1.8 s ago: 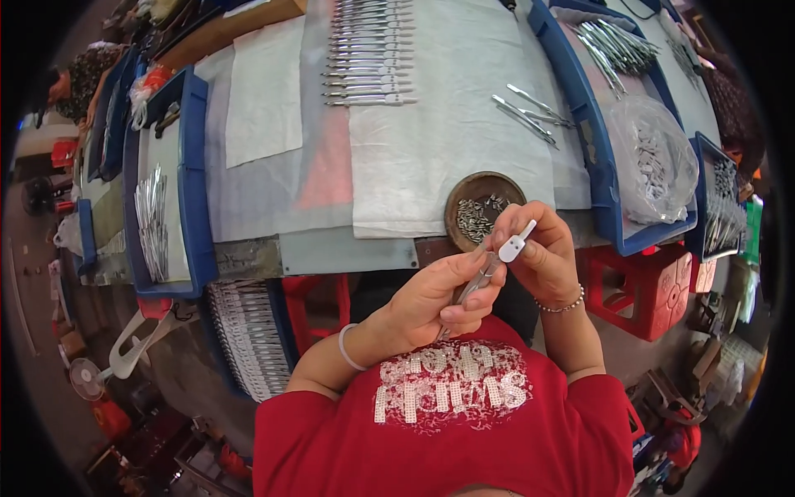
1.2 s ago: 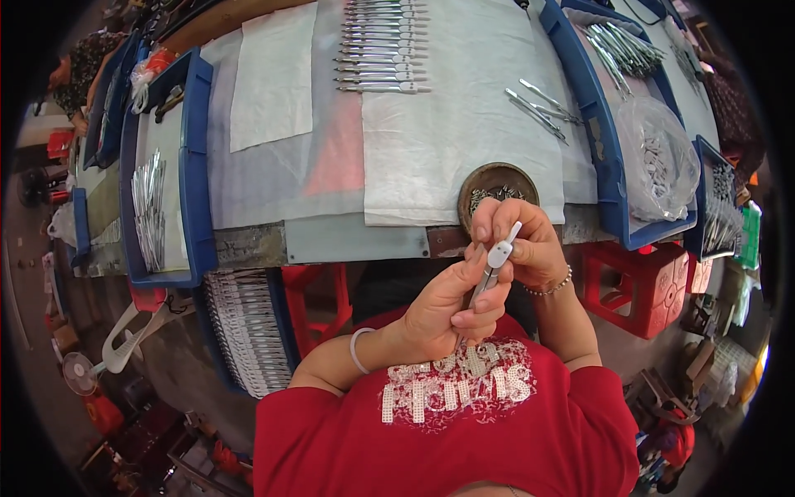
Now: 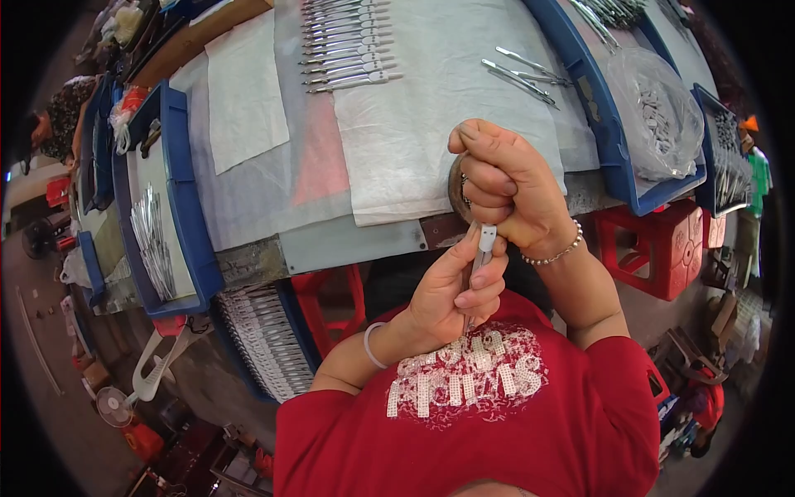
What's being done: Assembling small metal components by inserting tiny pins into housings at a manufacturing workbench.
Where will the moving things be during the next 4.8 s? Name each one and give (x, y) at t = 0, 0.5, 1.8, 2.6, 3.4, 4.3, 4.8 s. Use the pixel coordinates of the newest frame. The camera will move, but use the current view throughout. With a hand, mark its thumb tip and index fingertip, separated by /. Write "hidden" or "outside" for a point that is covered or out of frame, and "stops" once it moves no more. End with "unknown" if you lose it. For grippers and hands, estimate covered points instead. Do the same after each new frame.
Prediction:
metal drawing compass with white head: (481, 258) (480, 252) (442, 239) (468, 236) (478, 260) (480, 248) (438, 241)
left hand: (468, 225)/(497, 249) (465, 218)/(494, 242) (427, 215)/(459, 234) (459, 219)/(475, 238) (488, 245)/(515, 232) (482, 238)/(511, 233) (432, 218)/(464, 228)
right hand: (471, 127)/(457, 146) (463, 124)/(447, 145) (506, 194)/(506, 187) (489, 230)/(496, 225) (497, 252)/(491, 236) (492, 239)/(485, 235) (512, 175)/(515, 170)

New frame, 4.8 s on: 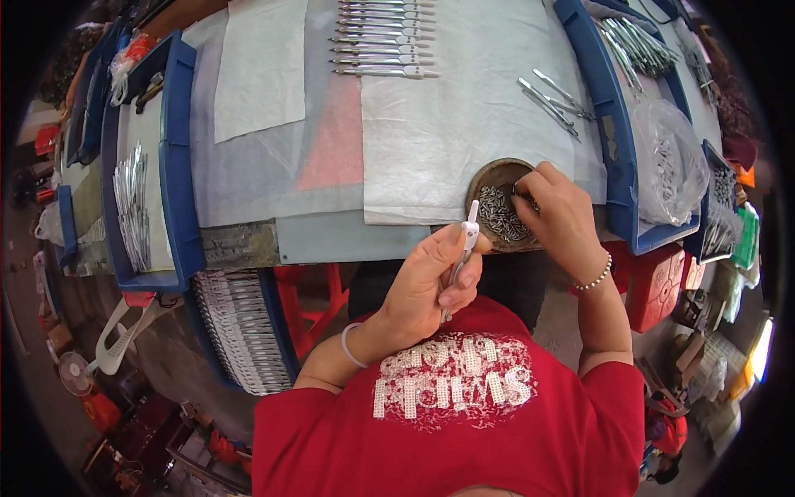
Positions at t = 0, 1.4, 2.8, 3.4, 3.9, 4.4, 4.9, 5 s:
metal drawing compass with white head: (462, 255) (482, 260) (380, 80) (388, 83) stops
bunch of metal compass legs: hidden hidden hidden hidden (145, 223) (124, 229) (269, 172) (276, 166)
left hand: (453, 229)/(483, 244) (476, 231)/(497, 254) outside (131, 243)/(124, 236) (159, 220)/(150, 216) (126, 229)/(121, 227) (283, 166)/(279, 156) (295, 166)/(288, 155)
right hand: (527, 197)/(531, 193) (495, 244)/(489, 238) (421, 88)/(414, 77) (408, 222)/(396, 210) (409, 259)/(395, 240) (426, 272)/(415, 250) (432, 313)/(418, 290) (446, 315)/(435, 292)

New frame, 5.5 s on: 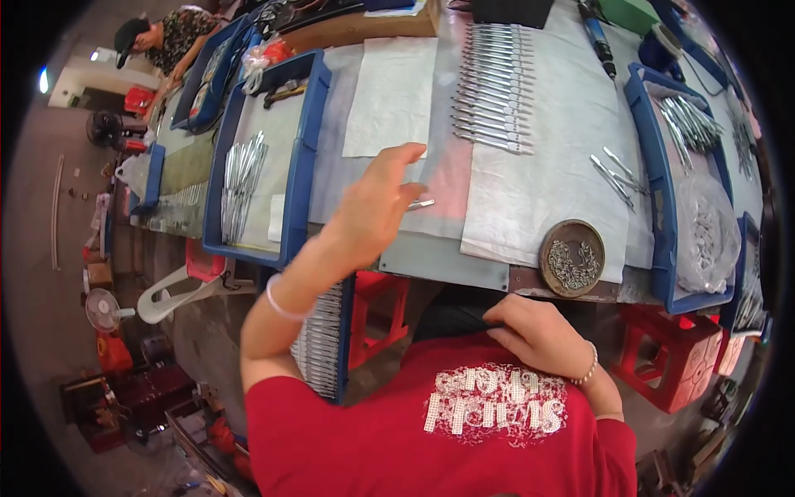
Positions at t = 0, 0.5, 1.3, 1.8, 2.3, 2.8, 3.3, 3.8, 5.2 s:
metal compass leg: hidden (522, 268) (530, 305) (533, 288) (512, 260) (487, 282) (521, 259) (524, 276) (531, 295)
metal compass leg: hidden (611, 180) (611, 180) (611, 180) (611, 180) (603, 166) (551, 300) (536, 271) (539, 289)
left hand: (415, 192)/(412, 166) (476, 253)/(504, 235) (533, 295)/(533, 293) (533, 283)/(533, 281) (514, 265)/(511, 265) (483, 288)/(494, 281) (514, 275)/(520, 263) (520, 291)/(524, 278) (547, 269)/(541, 270)
right hand: (497, 339)/(492, 317) (548, 269)/(544, 255) (541, 275)/(537, 277) (540, 257)/(537, 262) (601, 210)/(598, 201) (610, 181)/(611, 177) (577, 271)/(570, 259) (527, 280)/(533, 261) (548, 243)/(555, 258)

